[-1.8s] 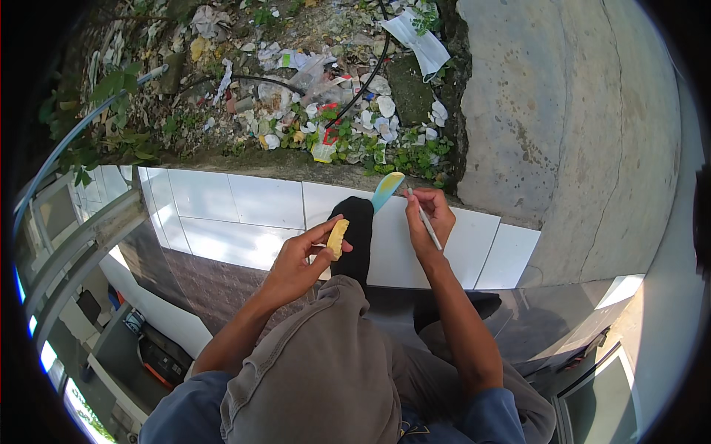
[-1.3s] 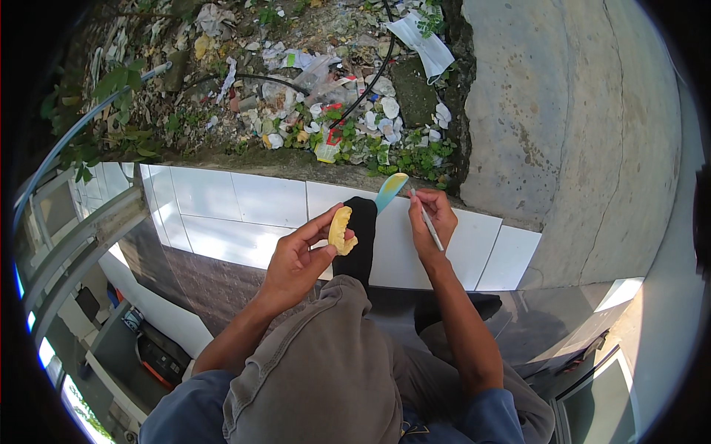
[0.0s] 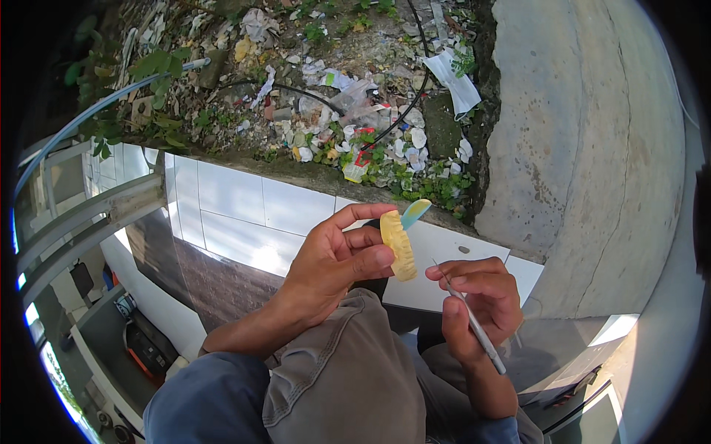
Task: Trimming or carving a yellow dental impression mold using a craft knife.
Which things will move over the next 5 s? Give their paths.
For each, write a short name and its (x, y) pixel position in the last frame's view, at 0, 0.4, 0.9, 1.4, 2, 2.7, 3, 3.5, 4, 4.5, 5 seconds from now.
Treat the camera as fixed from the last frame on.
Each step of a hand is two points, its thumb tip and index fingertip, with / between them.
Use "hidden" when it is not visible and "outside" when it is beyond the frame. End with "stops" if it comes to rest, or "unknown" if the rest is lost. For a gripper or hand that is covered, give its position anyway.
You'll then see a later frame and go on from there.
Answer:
yellow dental mold: (398, 245) (404, 230) (431, 245) (438, 224) (429, 222) (426, 222) (421, 221) (417, 230) (415, 233) (416, 232) (416, 217)
silver craft knife: (473, 322) (463, 317) (487, 314) (483, 329) (473, 337) (466, 337) (462, 337) (472, 339) (481, 336) (466, 341) (480, 324)
left hand: (392, 258)/(389, 208) (399, 240)/(404, 206) (400, 240)/(414, 236) (414, 247)/(417, 242) (435, 269)/(434, 184) (436, 273)/(430, 184) (432, 271)/(425, 184) (438, 274)/(418, 206) (428, 269)/(417, 207) (427, 270)/(416, 210) (424, 263)/(438, 191)
right hand: (446, 299)/(461, 280) (438, 286)/(463, 271) (463, 280)/(488, 267) (457, 308)/(487, 288) (445, 313)/(472, 298) (436, 313)/(466, 299) (430, 303)/(461, 298) (441, 316)/(467, 297) (450, 320)/(485, 296) (431, 323)/(464, 306) (448, 307)/(475, 288)

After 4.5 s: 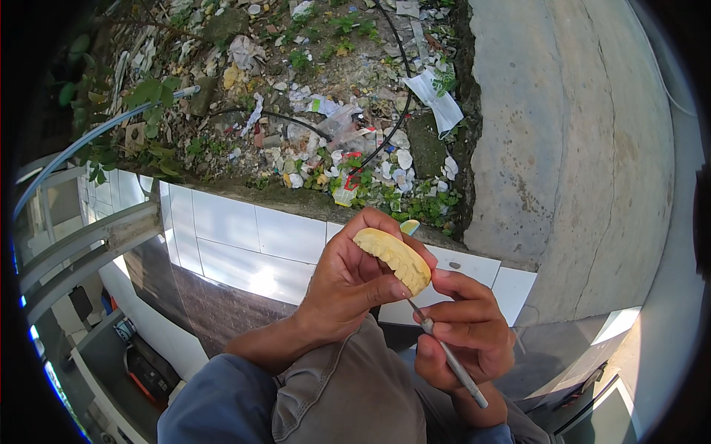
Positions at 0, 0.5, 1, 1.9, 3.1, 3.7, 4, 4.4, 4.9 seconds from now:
yellow dental mold: (396, 258) (394, 243) (403, 244) (386, 259) (429, 277) (426, 282) stops
silver craft knife: (449, 355) (461, 339) (479, 329) (482, 323) (477, 352) (473, 359) stops
left hand: (407, 292)/(395, 237) (403, 286)/(415, 216) (400, 277)/(417, 218) (404, 282)/(402, 238) (427, 319)/(431, 225) (420, 322)/(430, 241) unknown
right hand: (414, 340)/(444, 323) (429, 325)/(455, 306) (438, 321)/(448, 283) (453, 306)/(473, 283) (443, 327)/(479, 317) (435, 332)/(470, 323) (438, 332)/(471, 326) (438, 331)/(473, 322) (438, 329)/(469, 320)

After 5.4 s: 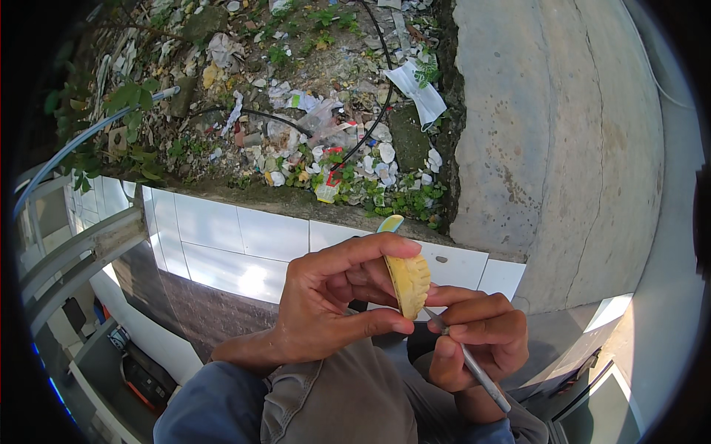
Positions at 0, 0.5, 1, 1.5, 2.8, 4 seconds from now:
yellow dental mold: (409, 284) (410, 282) (410, 277) (398, 263) (357, 217) (391, 261)
silver craft knife: (469, 361) (462, 357) (466, 353) (491, 294) (414, 262) (445, 342)
left hand: (405, 326)/(408, 237) (408, 325)/(410, 235) (407, 320)/(412, 232) (400, 304)/(398, 221) (352, 227)/(344, 184) (388, 290)/(380, 216)
right hand: (427, 333)/(459, 322) (428, 340)/(459, 322) (433, 339)/(463, 318) (467, 261)/(474, 255) (404, 241)/(411, 236) (415, 325)/(447, 305)

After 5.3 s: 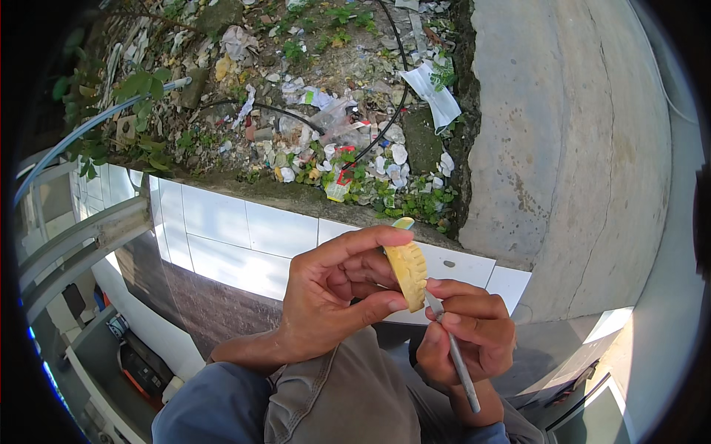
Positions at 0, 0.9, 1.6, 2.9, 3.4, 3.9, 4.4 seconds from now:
yellow dental mold: hidden (405, 271) (406, 268) (371, 235) (356, 221) (357, 220) (382, 244)
silver craft knife: (454, 351) (487, 325) (488, 302) (439, 260) (434, 252) (436, 251) (494, 330)
right hand: (423, 327)/(454, 313) (455, 313)/(475, 285) (436, 286)/(457, 253) (429, 246)/(433, 240) (417, 236)/(420, 234) (416, 237)/(419, 234) (462, 313)/(481, 288)

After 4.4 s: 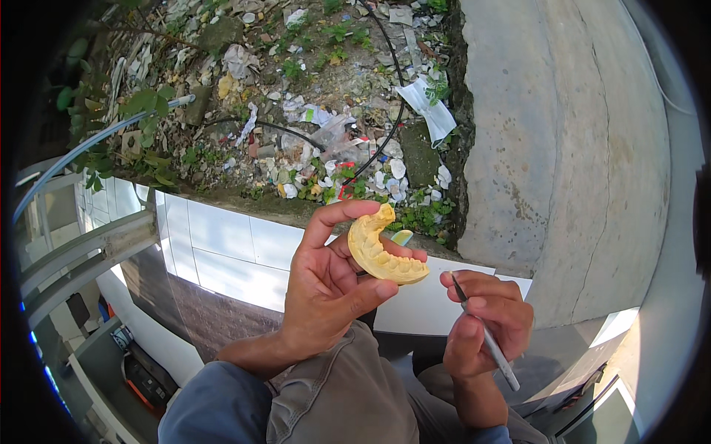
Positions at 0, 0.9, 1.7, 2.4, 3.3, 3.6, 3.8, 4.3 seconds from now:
yellow dental mold: (375, 253) (382, 274) (386, 270) (384, 264) (390, 235) stops
silver craft knife: (485, 333) (465, 369) (469, 363) (485, 353) (430, 303) (480, 301) (512, 321) (508, 323)
left hand: (393, 284)/(368, 201) (416, 318)/(363, 204) (417, 313)/(368, 204) (412, 305)/(365, 194) (362, 233)/(391, 186) (362, 235)/(393, 188) (372, 237)/(393, 184) (372, 244)/(392, 186)
right hand: (454, 317)/(471, 293) (429, 353)/(465, 333) (431, 350)/(470, 329) (460, 340)/(486, 317) (421, 286)/(423, 280) (464, 274)/(466, 259) (492, 289)/(503, 270) (484, 297)/(509, 274)

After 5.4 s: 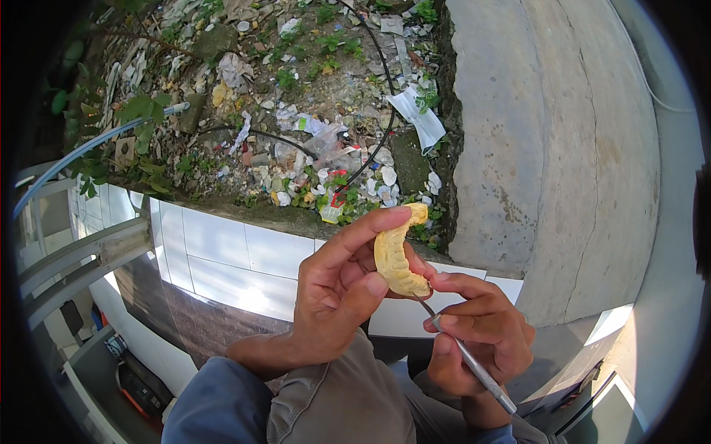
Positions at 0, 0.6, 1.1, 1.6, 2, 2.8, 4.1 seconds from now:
yellow dental mold: (394, 253) (404, 252) (411, 249) (422, 255) (433, 253) (450, 270) (439, 308)
silver craft knife: (469, 359) (500, 322) (513, 311) (513, 292) (519, 286) (526, 287) (514, 321)
left hand: (381, 279)/(395, 205) (380, 252)/(410, 209) (377, 242)/(413, 210) (392, 249)/(427, 219) (400, 250)/(424, 218) (332, 216)/(328, 200) (432, 290)/(444, 275)
right hand: (436, 325)/(449, 317) (478, 306)/(493, 294) (495, 297)/(504, 272) (463, 276)/(478, 247) (479, 267)/(488, 248) (499, 280)/(502, 259) (455, 308)/(475, 276)

